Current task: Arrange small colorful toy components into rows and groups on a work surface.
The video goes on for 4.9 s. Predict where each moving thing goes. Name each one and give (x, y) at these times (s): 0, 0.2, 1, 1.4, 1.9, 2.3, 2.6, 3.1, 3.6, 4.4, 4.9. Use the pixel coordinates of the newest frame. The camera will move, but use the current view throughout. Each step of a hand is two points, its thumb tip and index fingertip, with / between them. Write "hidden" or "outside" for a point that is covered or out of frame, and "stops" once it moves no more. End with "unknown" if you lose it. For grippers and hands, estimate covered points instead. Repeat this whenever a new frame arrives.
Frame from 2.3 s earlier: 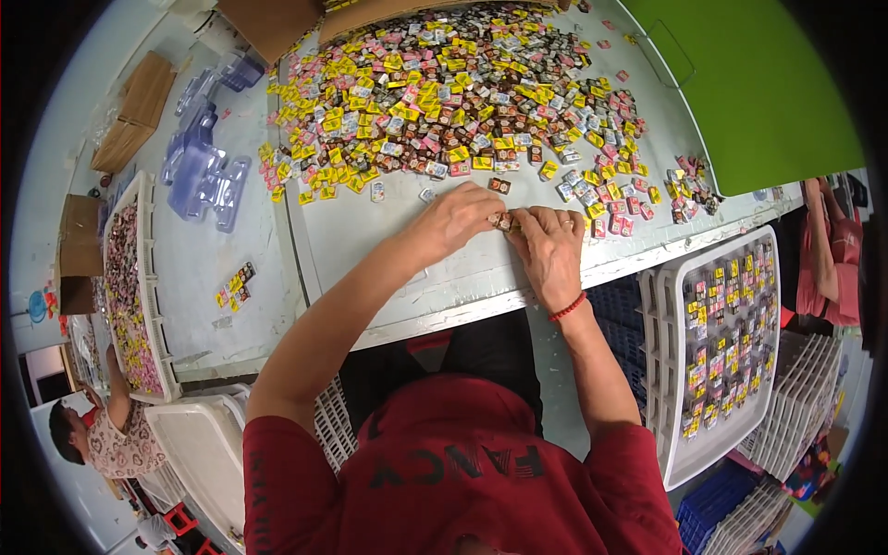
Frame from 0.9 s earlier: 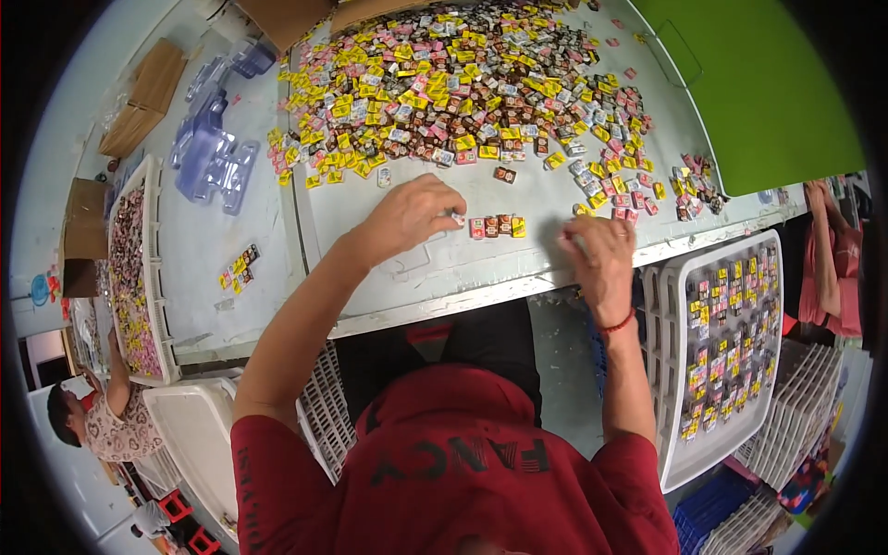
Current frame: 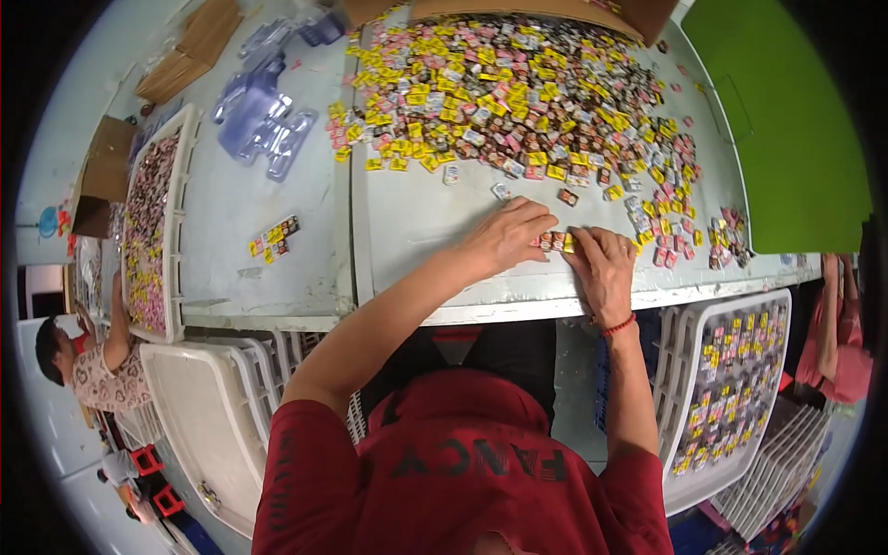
row of colorful toy tiles: (551, 241) (546, 239) (546, 239) (547, 238) (546, 239) (543, 239) (543, 246) (550, 247) (446, 243) (438, 246) (454, 240)
white toy tile: (451, 173) (452, 176) (455, 184) (456, 187) (504, 226) (507, 231) hidden hidden hidden hidden hidden
left hand: (538, 256)/(549, 220) (471, 196)/(472, 175) (462, 197)/(459, 176) (456, 196)/(458, 178) (499, 235)/(508, 212) (508, 247)/(524, 218) (525, 254)/(539, 229) (525, 255)/(541, 240) (436, 257)/(438, 242) (443, 255)/(443, 230) (441, 268)/(446, 227)
right hand: (571, 257)/(577, 229) (581, 260)/(594, 232) (578, 262)/(586, 236) (517, 249)/(517, 223) (573, 267)/(595, 230) (568, 263)/(579, 226) (565, 262)/(567, 232) (573, 255)/(572, 230) (475, 250)/(471, 225) (440, 288)/(472, 236) (434, 289)/(465, 236)

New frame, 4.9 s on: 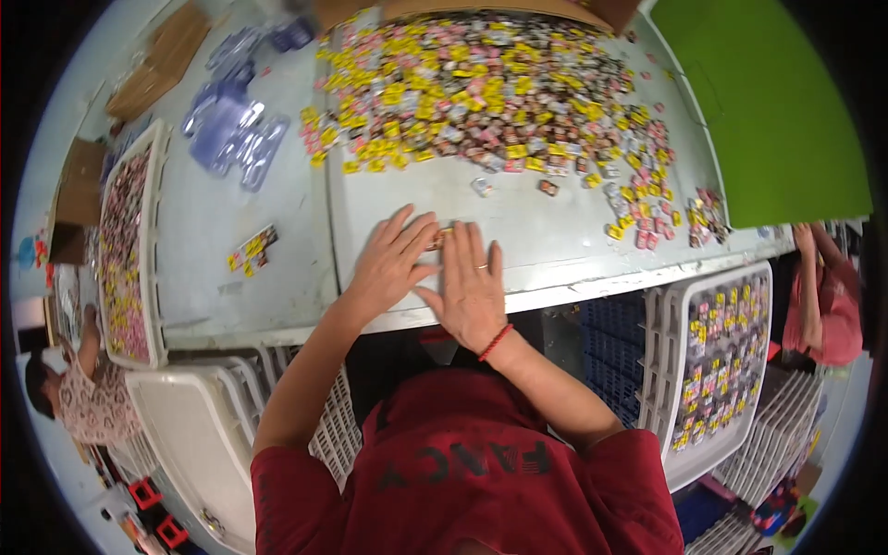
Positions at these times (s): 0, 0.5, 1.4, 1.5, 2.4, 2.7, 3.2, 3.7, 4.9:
row of colorful toy tiles: (440, 237) (417, 238) (417, 238) (417, 238) (417, 238) (417, 238) (417, 238) (417, 238) (428, 243)
clear plastic blister tray: (437, 250) (419, 246) (419, 246) (419, 246) (419, 246) (419, 246) (419, 246) (419, 246) (429, 253)
yellow toy tile: hidden hidden (555, 204) (555, 205) (547, 181) (405, 231) (439, 257) stops
white toy tile: hidden hidden (620, 212) (620, 213) (528, 232) (491, 241) (449, 251) (453, 252) hidden
left hand: (426, 268)/(428, 226) (486, 236)/(479, 212) (547, 218)/(560, 187) (548, 219)/(560, 188) (540, 193)/(543, 176) (410, 239)/(402, 221) (438, 269)/(436, 254) (436, 269)/(437, 257) (455, 292)/(436, 236)
right hand: (421, 290)/(449, 233) (559, 213)/(582, 189) (619, 222)/(627, 206) (617, 223)/(624, 207) (572, 207)/(574, 196) (496, 248)/(498, 231) (455, 264)/(453, 250) (458, 264)/(455, 250) (465, 276)/(459, 251)

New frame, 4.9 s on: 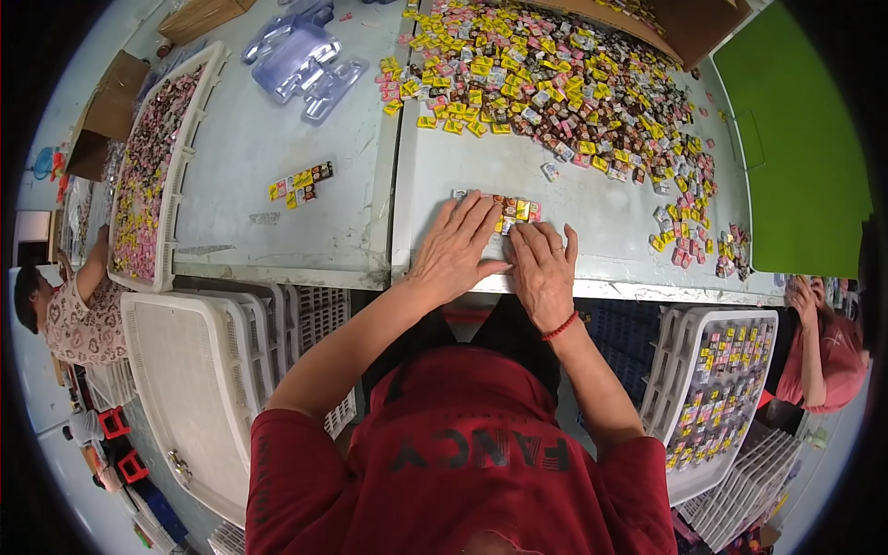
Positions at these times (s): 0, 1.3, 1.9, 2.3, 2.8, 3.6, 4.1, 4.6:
left hand: (502, 268)/(497, 208) (481, 219)/(496, 206) (483, 219)/(495, 210) (482, 216)/(491, 207) (483, 218)/(494, 206) (481, 217)/(494, 205) (486, 245)/(492, 207) (499, 260)/(506, 210)

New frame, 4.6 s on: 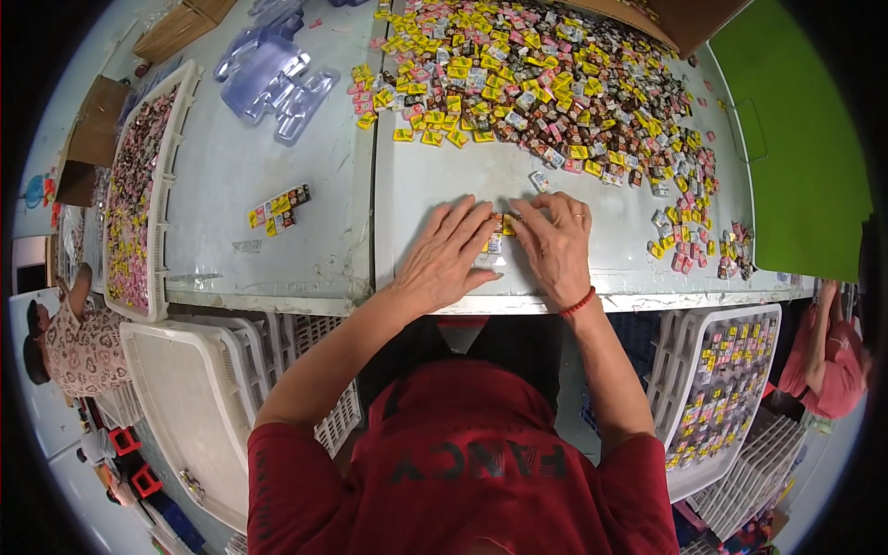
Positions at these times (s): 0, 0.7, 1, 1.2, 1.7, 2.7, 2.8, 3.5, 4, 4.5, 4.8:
row of colorful toy tiles: (502, 223) (500, 222) (501, 223) (500, 222) (481, 220) (506, 226) (510, 230) (508, 228) (490, 222) (485, 220) (365, 200)
clear plastic blister tray: (497, 237) (496, 237) (497, 238) (496, 237) (481, 230) (504, 238) (509, 238) (507, 235) (487, 234) (484, 230) (368, 210)
white toy tile: hidden hidden hidden hidden (455, 216) hidden hidden hidden hidden (460, 216) (342, 201)
white toy tile: hidden hidden hidden hidden (441, 216) hidden hidden hidden hidden (448, 214) (330, 203)
pink toy tile: hidden hidden hidden hidden (523, 223) (523, 223) (523, 223) (523, 223) (523, 223) (526, 226) (415, 193)
yellow toy tile: hidden hidden hidden hidden (480, 239) (480, 239) (480, 239) (480, 239) (480, 239) (486, 237) (373, 217)
white toy tile: (494, 243) (496, 244) (497, 245) (496, 242) (494, 241) (494, 241) (494, 241) (494, 241) (494, 241) (500, 241) (388, 217)
brown toy tile: hidden hidden hidden hidden (467, 239) hidden hidden hidden hidden (470, 237) (357, 221)
right hand: (521, 223)/(521, 204) (516, 228)/(517, 211) (516, 236)/(514, 220) (515, 234)/(514, 219) (550, 226)/(556, 212) (527, 234)/(528, 213) (525, 235)/(526, 215) (523, 239)/(525, 223) (545, 233)/(550, 216) (543, 230)/(545, 221) (434, 193)/(436, 191)

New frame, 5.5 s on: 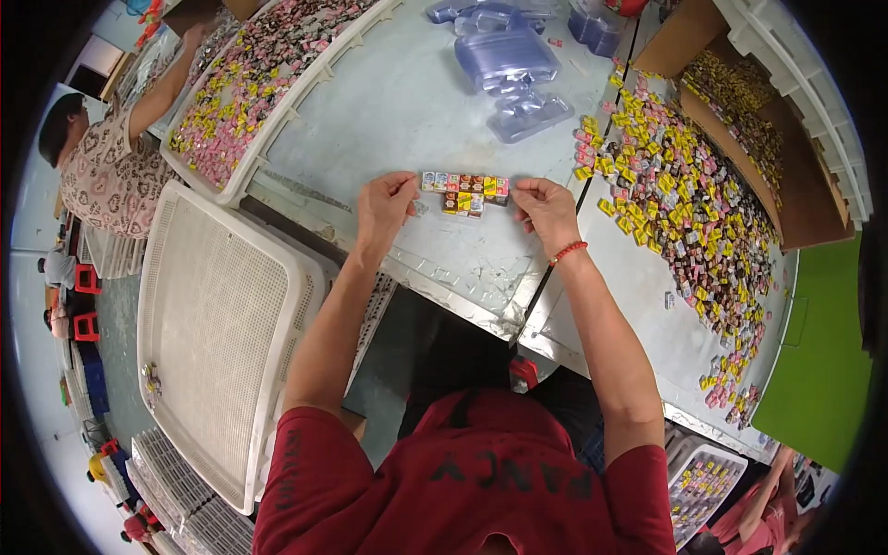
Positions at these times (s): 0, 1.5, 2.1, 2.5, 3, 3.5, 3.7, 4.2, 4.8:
row of colorful toy tiles: (465, 183) (493, 192) stops
clear plastic blister tray: (465, 193) (485, 198) stops
clear plastic blister tray: hidden (530, 108) (577, 131) (623, 336) (618, 334) (618, 334) (611, 332) (604, 325) (583, 307)
left hand: (413, 180)/(420, 181) (512, 120)/(504, 122) (593, 173)/(580, 169) (603, 343)/(606, 337) (672, 283)/(685, 282) (627, 293)/(638, 282) (595, 313)/(600, 298) (614, 315)/(624, 292) (585, 322)/(564, 322)
right hand: (512, 188)/(513, 185) (511, 304)/(511, 293) (585, 289)/(588, 271) (655, 349)/(663, 340) (678, 297)/(689, 280) (657, 346)/(665, 333) (634, 356)/(647, 341) (637, 326)/(638, 305) (608, 343)/(608, 324)

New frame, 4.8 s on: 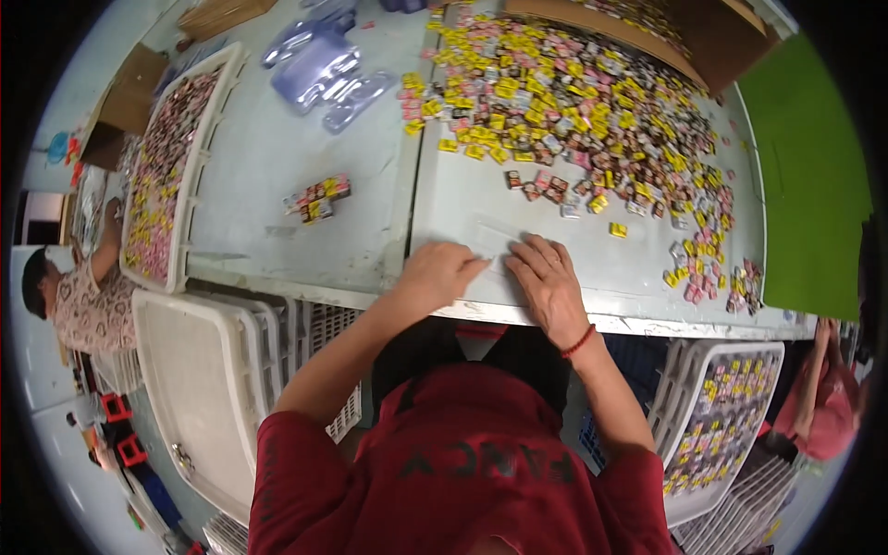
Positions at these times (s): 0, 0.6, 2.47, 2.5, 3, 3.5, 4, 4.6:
clear plastic blister tray: (494, 253) (518, 261) stops
brown toy tile: (513, 179) (523, 192) (514, 191) (515, 192) (511, 203) stops
pink toy tile: (542, 180) (542, 180) (551, 180) (549, 180) (537, 205) (545, 201) (551, 197) hidden
yellow toy tile: hidden hidden hidden hidden hidden (528, 158) (512, 163) (504, 201)
left hand: (487, 266)/(469, 275) (517, 214)/(520, 191) (517, 200)/(519, 183) (518, 201)/(521, 182) (521, 173)/(526, 161) (518, 177)/(525, 164) (512, 180)/(518, 162) (503, 206)/(512, 184)
right hand: (521, 279)/(512, 259) (560, 211)/(565, 190) (556, 192)/(561, 177) (553, 191)/(558, 178) (539, 213)/(546, 195) (547, 210)/(553, 190) (548, 204)/(549, 183) (541, 215)/(538, 192)

